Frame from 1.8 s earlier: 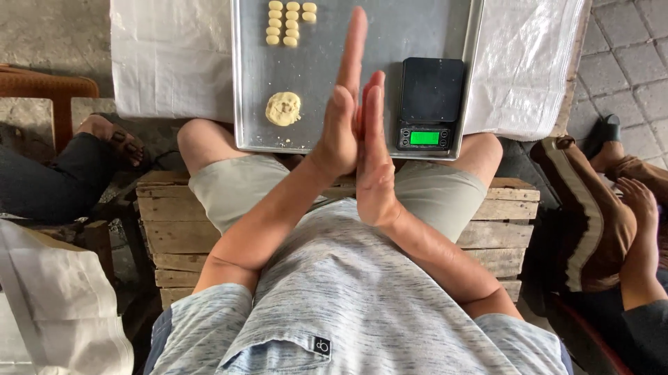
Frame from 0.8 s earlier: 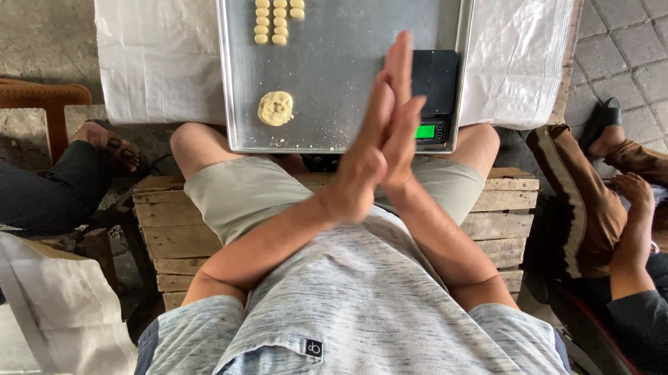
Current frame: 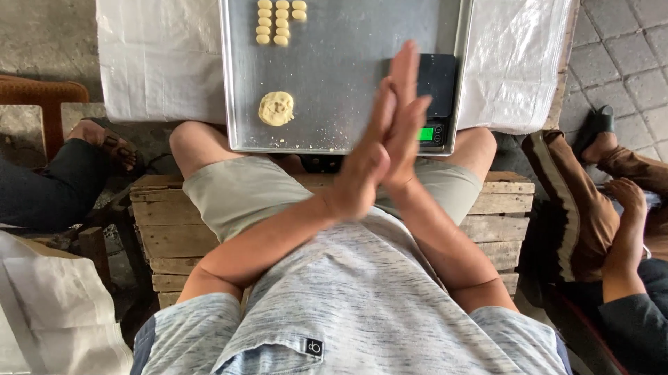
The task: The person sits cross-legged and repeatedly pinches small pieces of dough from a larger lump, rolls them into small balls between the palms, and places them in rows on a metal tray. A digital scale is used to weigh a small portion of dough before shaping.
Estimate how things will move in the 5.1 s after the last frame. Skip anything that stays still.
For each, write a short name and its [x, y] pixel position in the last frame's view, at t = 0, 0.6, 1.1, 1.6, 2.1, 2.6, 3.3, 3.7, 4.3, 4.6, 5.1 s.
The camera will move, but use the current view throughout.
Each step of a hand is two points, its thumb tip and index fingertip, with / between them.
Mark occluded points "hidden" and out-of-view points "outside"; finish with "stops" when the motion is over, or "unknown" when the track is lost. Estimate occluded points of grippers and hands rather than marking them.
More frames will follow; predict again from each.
small oval dough ball: hidden hidden hidden hidden [346, 96] [334, 93] [312, 39] [310, 36] [303, 27] stops
left hand: [384, 151]/[388, 83] [350, 90]/[359, 46] [362, 115]/[368, 72] [355, 110]/[380, 80] [304, 78]/[350, 70] [293, 89]/[322, 69] [224, 161]/[207, 134] [228, 159]/[206, 134] [231, 159]/[209, 134] [231, 158]/[210, 134] [246, 144]/[241, 131]
right hand: [427, 101]/[409, 48] [435, 90]/[420, 39] [387, 107]/[386, 58] [383, 81]/[395, 36] [381, 84]/[373, 86] [332, 99]/[332, 92] [312, 53]/[314, 27] [317, 41]/[314, 36] [309, 32]/[308, 28] [309, 33]/[309, 27] [303, 115]/[304, 114]

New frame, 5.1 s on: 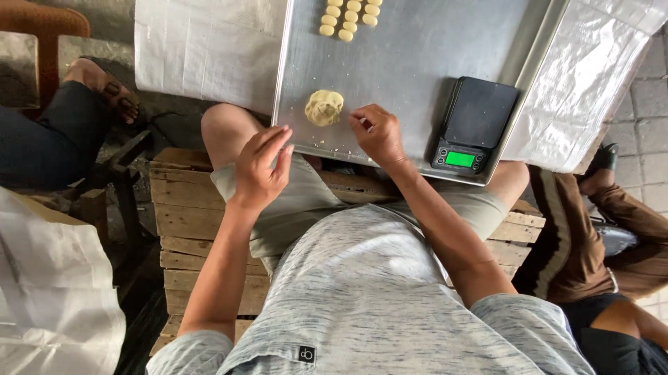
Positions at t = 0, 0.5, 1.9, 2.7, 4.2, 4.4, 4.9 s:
small irregular dough piece: hidden hidden hidden [455, 136] [470, 130] stops
left hand: [293, 145]/[292, 131] [320, 114]/[321, 103] [316, 110]/[318, 103] [317, 108]/[317, 96] [314, 106]/[312, 97] [314, 107]/[312, 98] [320, 109]/[322, 89]
right hand: [349, 117]/[350, 116] [330, 112]/[331, 105] [346, 108]/[344, 118] [455, 139]/[460, 137] [524, 171]/[523, 170] [522, 171]/[521, 169] [487, 138]/[493, 133]

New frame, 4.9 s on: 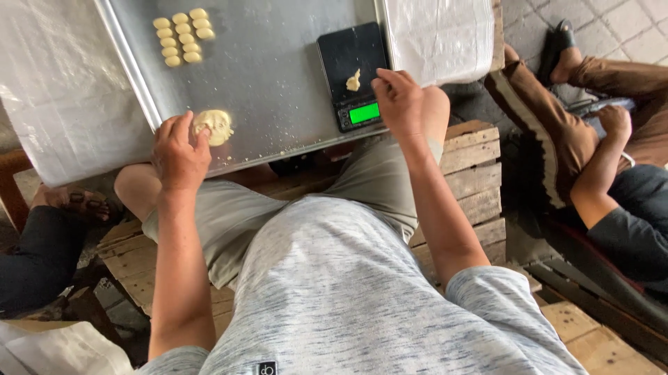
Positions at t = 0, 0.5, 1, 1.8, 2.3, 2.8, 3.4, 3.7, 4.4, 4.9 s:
small irregular dough piece: [354, 81] [325, 108] [294, 138] [295, 147] [293, 152] [295, 170] [289, 149] hidden hidden hidden
left hand: [205, 131]/[191, 113] [263, 145]/[257, 133] [297, 153]/[294, 146] [298, 162]/[289, 159] [285, 156]/[285, 155] [292, 176]/[290, 171] [280, 154]/[290, 151] [280, 163]/[283, 157] [296, 156]/[288, 153] [304, 183]/[307, 170]
right hand: [375, 82]/[377, 74] [338, 82]/[338, 91] [288, 143]/[291, 141] [295, 151]/[297, 156] [294, 158]/[291, 152] [293, 167]/[280, 172] [288, 160]/[288, 160] [278, 175]/[278, 167] [293, 138]/[306, 152] [301, 164]/[317, 172]

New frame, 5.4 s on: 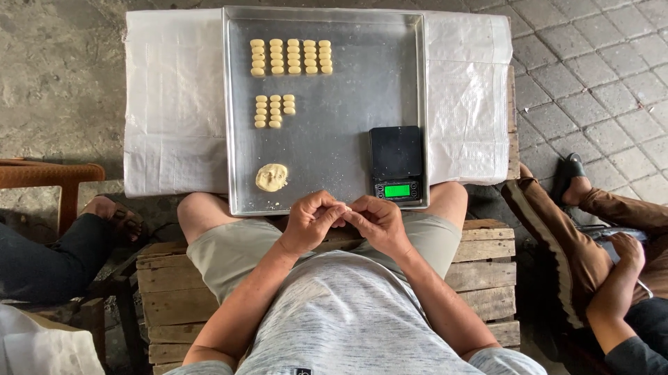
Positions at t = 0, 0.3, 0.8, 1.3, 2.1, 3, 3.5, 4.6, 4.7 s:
left hand: [343, 207]/[344, 210] [340, 208]/[342, 206] [340, 210]/[342, 203] [337, 205]/[337, 199] [337, 206]/[341, 202] [340, 210]/[338, 194] [341, 218]/[338, 189] [343, 210]/[347, 202] [342, 210]/[344, 199]
right hand: [344, 212]/[346, 214] [346, 202]/[346, 219] [348, 204]/[345, 210] [343, 205]/[342, 200] [340, 212]/[341, 209] [345, 208]/[343, 214] [348, 208]/[348, 206] [349, 203]/[347, 217] [347, 205]/[345, 218]

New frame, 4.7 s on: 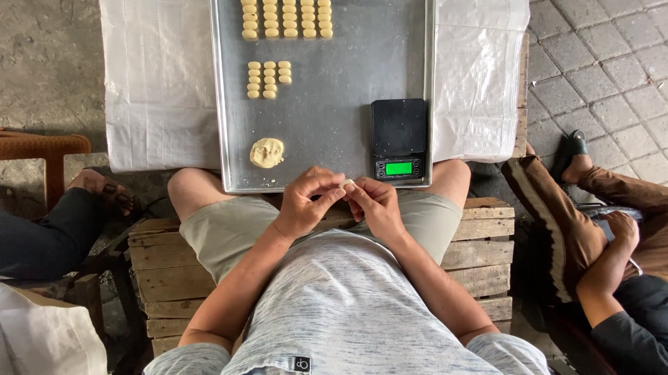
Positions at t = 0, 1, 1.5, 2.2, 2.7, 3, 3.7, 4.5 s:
right hand: [348, 184]/[345, 198] [346, 190]/[338, 190] [342, 192]/[338, 199] [353, 183]/[349, 179] [361, 189]/[357, 194] [357, 191]/[353, 202] [363, 178]/[351, 197] [358, 188]/[345, 193]

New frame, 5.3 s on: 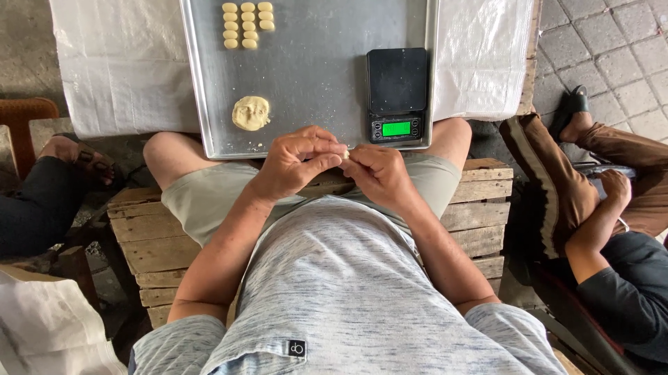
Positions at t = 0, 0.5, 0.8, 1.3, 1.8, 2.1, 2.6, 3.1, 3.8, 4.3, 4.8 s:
small irregular dough piece: [344, 154] [340, 159] [341, 157] [349, 150] [351, 150] [345, 147] [350, 151] [349, 155] [346, 154] [342, 160] [340, 169]
left hand: [338, 159]/[342, 146] [345, 161]/[345, 154] [348, 164]/[351, 144] [343, 151]/[349, 139] [344, 156]/[357, 144] [343, 147]/[345, 141] [350, 158]/[352, 143] [346, 150]/[347, 150] [347, 158]/[343, 147] [349, 167]/[348, 156] [356, 180]/[336, 167]
right hand: [341, 158]/[346, 171] [352, 163]/[344, 162] [348, 160]/[335, 161] [352, 154]/[349, 163] [353, 154]/[349, 162] [352, 152]/[343, 166] [359, 144]/[353, 162] [348, 161]/[347, 152] [354, 159]/[349, 153] [351, 161]/[349, 160] [357, 163]/[343, 163]

